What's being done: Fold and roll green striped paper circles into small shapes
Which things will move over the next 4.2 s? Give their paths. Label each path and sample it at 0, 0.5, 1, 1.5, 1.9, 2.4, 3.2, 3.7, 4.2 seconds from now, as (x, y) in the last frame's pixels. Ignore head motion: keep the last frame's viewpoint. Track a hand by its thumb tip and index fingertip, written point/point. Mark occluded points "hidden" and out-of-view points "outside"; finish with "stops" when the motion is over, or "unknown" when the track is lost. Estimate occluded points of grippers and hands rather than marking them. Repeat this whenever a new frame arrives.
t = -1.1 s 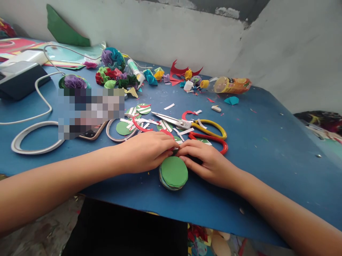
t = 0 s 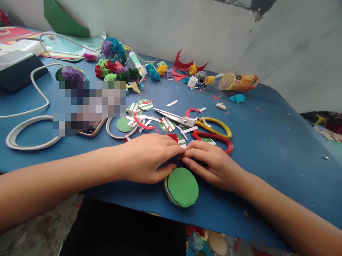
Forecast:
left hand: (175, 166)/(183, 158) (176, 164)/(183, 157) (172, 155)/(183, 154) (172, 145)/(179, 141) (173, 140)/(187, 134) (177, 147)/(185, 142) (177, 150)/(184, 150) (176, 150)/(185, 149) (171, 162)/(182, 157)
right hand: (186, 161)/(180, 160) (187, 160)/(182, 162) (187, 161)/(181, 160) (187, 150)/(181, 145) (190, 149)/(184, 146) (187, 149)/(182, 138) stops

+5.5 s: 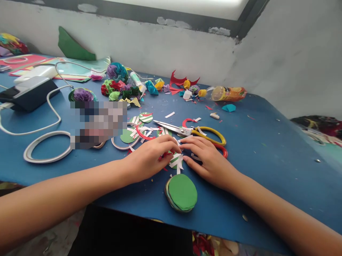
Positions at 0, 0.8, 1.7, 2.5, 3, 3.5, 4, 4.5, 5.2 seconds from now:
white tape roll: (49, 147) (49, 147) (49, 147) (36, 134) (164, 106) (192, 113) stops
white tape roll: (126, 137) (126, 137) (126, 137) (126, 137) (126, 137) (139, 117) (150, 100) (170, 110) (173, 110)
curved red paper scrap: (169, 154) (176, 161) (182, 162) (182, 162) (182, 162) (172, 169) (179, 147) stops
left hand: (173, 155)/(180, 154) (172, 145)/(177, 143) (172, 159)/(178, 161) (39, 150)/(46, 146) (164, 116)/(162, 116) unknown
right hand: (185, 157)/(179, 148) (185, 157)/(179, 148) (185, 158)/(178, 149) (193, 148)/(187, 146) (195, 143)/(191, 143) (177, 163)/(171, 153) (188, 140)/(185, 125) (195, 126)/(188, 125) (197, 142)/(198, 128)

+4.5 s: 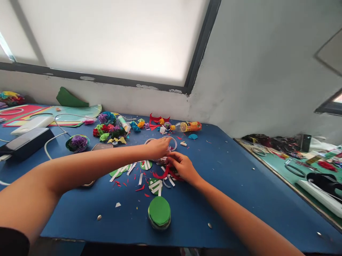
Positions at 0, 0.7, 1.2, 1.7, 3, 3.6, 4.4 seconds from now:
stack of green paper circles: (160, 213) (160, 213) (160, 213) (160, 213) (157, 204) (153, 176) (153, 176)
scissors with red and yellow handles: (171, 162) (168, 161) (203, 159) (199, 162) (203, 160) stops
green paper circle with white strips: (116, 172) (116, 172) (117, 170) (122, 163) (142, 147) (159, 151) (155, 148)
left hand: (168, 149)/(171, 141) (128, 189)/(138, 170) (111, 180)/(125, 163) (116, 165)/(119, 163) (135, 147)/(140, 145) (152, 152)/(156, 150) (153, 153)/(152, 145)
right hand: (169, 157)/(165, 156) (174, 169)/(173, 157) (204, 164)/(212, 162) (215, 164)/(216, 167) (149, 216)/(142, 187) (162, 145)/(158, 151) (158, 149)/(158, 147)

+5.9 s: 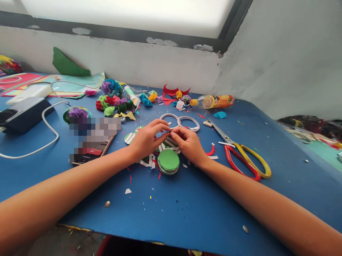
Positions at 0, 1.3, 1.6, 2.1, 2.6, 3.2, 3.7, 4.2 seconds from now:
right hand: (171, 133)/(169, 137) (170, 133)/(170, 130) (170, 132)/(168, 132) stops

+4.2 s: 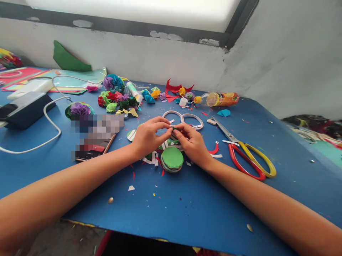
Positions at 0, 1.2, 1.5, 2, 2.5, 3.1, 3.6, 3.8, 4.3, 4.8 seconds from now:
right hand: (174, 131)/(172, 131) (174, 131)/(173, 131) (175, 130)/(173, 131) (174, 133)/(173, 132) (173, 134)/(171, 127) (172, 136)/(170, 133) (172, 136)/(170, 133) (172, 136)/(170, 133) (174, 134)/(174, 138) (175, 134)/(177, 143)

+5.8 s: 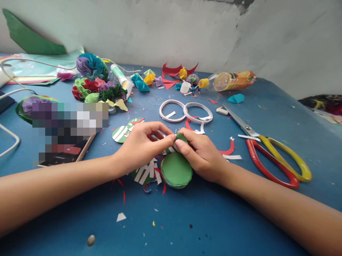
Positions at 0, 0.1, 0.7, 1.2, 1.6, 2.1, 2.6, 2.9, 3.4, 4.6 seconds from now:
green paper circle with white strips: (181, 138) (181, 138) (179, 138) (179, 138) (182, 136) (182, 132) (178, 131) (174, 129) (174, 129) (176, 132)
left hand: (178, 138)/(173, 140) (178, 137)/(173, 140) (176, 134)/(172, 140) (179, 135)/(172, 140) (179, 134)/(176, 132) (177, 134)/(172, 135) (177, 134)/(173, 135) (177, 135)/(174, 136) stops
right hand: (176, 141)/(183, 150) (176, 142)/(184, 151) (176, 140)/(183, 149) (175, 140)/(181, 150) (177, 140)/(178, 147) (178, 134)/(178, 137) (177, 133)/(183, 134) (176, 135)/(176, 135) (176, 136)/(175, 135) (179, 135)/(176, 137)

